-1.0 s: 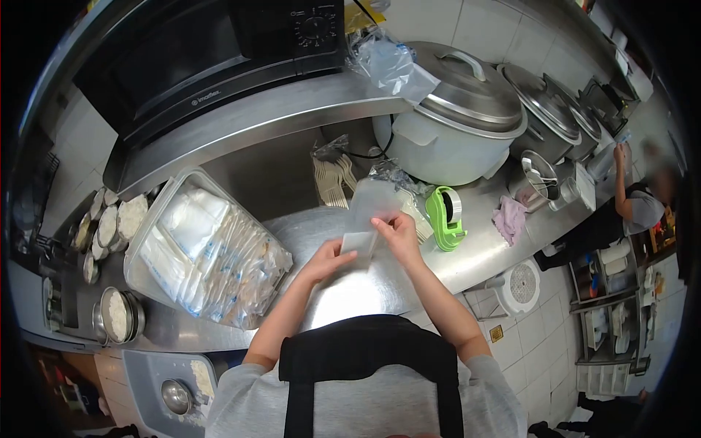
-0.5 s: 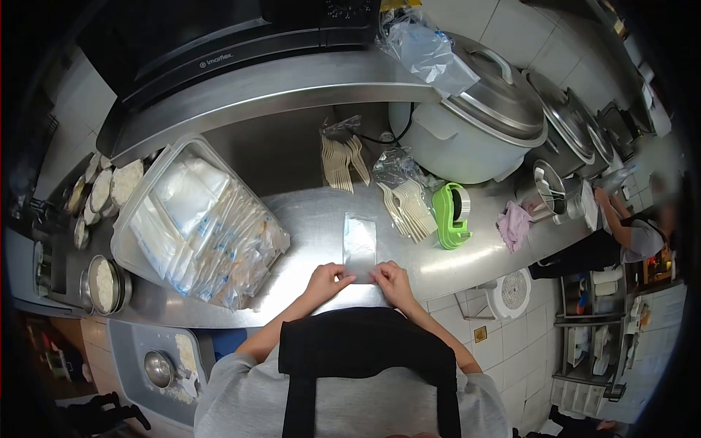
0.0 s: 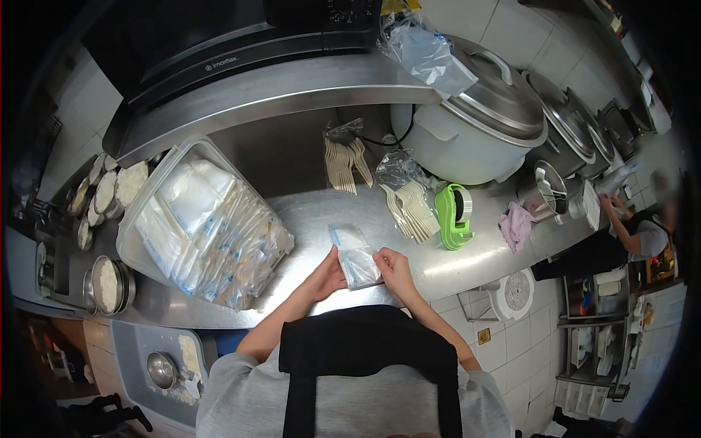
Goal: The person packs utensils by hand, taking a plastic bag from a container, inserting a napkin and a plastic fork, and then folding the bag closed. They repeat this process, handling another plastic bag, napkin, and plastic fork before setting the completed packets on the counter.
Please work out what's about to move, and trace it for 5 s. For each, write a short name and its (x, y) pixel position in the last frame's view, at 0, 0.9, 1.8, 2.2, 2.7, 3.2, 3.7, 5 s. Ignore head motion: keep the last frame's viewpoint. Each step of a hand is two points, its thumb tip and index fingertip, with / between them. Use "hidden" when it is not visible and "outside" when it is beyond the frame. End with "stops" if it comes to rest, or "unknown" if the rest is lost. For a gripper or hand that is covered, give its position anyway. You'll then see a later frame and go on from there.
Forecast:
small plastic packet with white napkin: (355, 257) (357, 249) (379, 244) (360, 250) (255, 255) (175, 216) (190, 192) (204, 183)
crinkled bundle of clear plastic bags: (425, 53) (425, 53) (425, 53) (425, 53) (425, 53) (425, 53) (425, 53) (431, 82)
left hand: (335, 241)/(359, 254) (355, 248)/(362, 250) (380, 246)/(386, 247) (350, 248)/(367, 249) (250, 260)/(272, 250) (149, 272)/(160, 240) (176, 204)/(165, 188) (383, 228)/(377, 176)
right hand: (375, 252)/(376, 261) (468, 224)/(466, 226) (436, 249)/(450, 216) (365, 247)/(378, 212) (291, 272)/(282, 240) (213, 184)/(211, 168) (183, 197)/(172, 178) (464, 158)/(467, 148)

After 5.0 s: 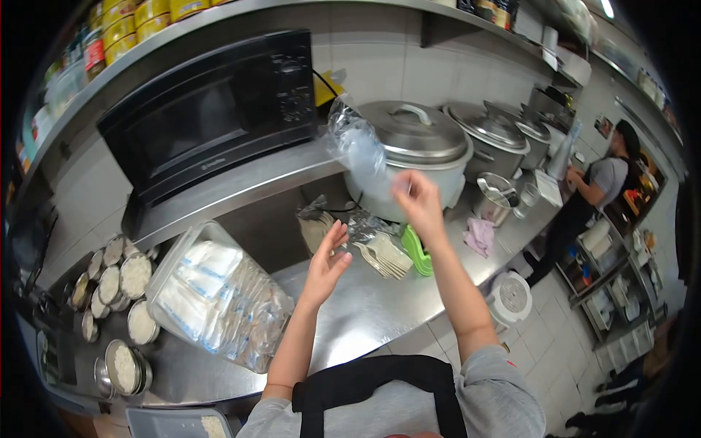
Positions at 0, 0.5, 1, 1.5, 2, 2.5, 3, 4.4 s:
crinkled bundle of clear plastic bags: (359, 148) (371, 265) (329, 281) (315, 264) (316, 250) stops
thin clear plastic bag: hidden hidden hidden hidden (401, 288) (380, 299) (372, 292) (367, 300)
left hand: (355, 254)/(341, 222) (368, 290)/(367, 286) (332, 291)/(331, 290) (325, 272)/(328, 272) (317, 274)/(310, 276) (372, 280)/(375, 282) (364, 260)/(355, 249) (345, 323)/(361, 305)
right hand: (394, 189)/(394, 182) (423, 281)/(421, 280) (482, 243)/(485, 239) (366, 282)/(365, 266) (428, 258)/(424, 269) (400, 269)/(399, 271) (387, 272)/(395, 274) (385, 308)/(384, 299)

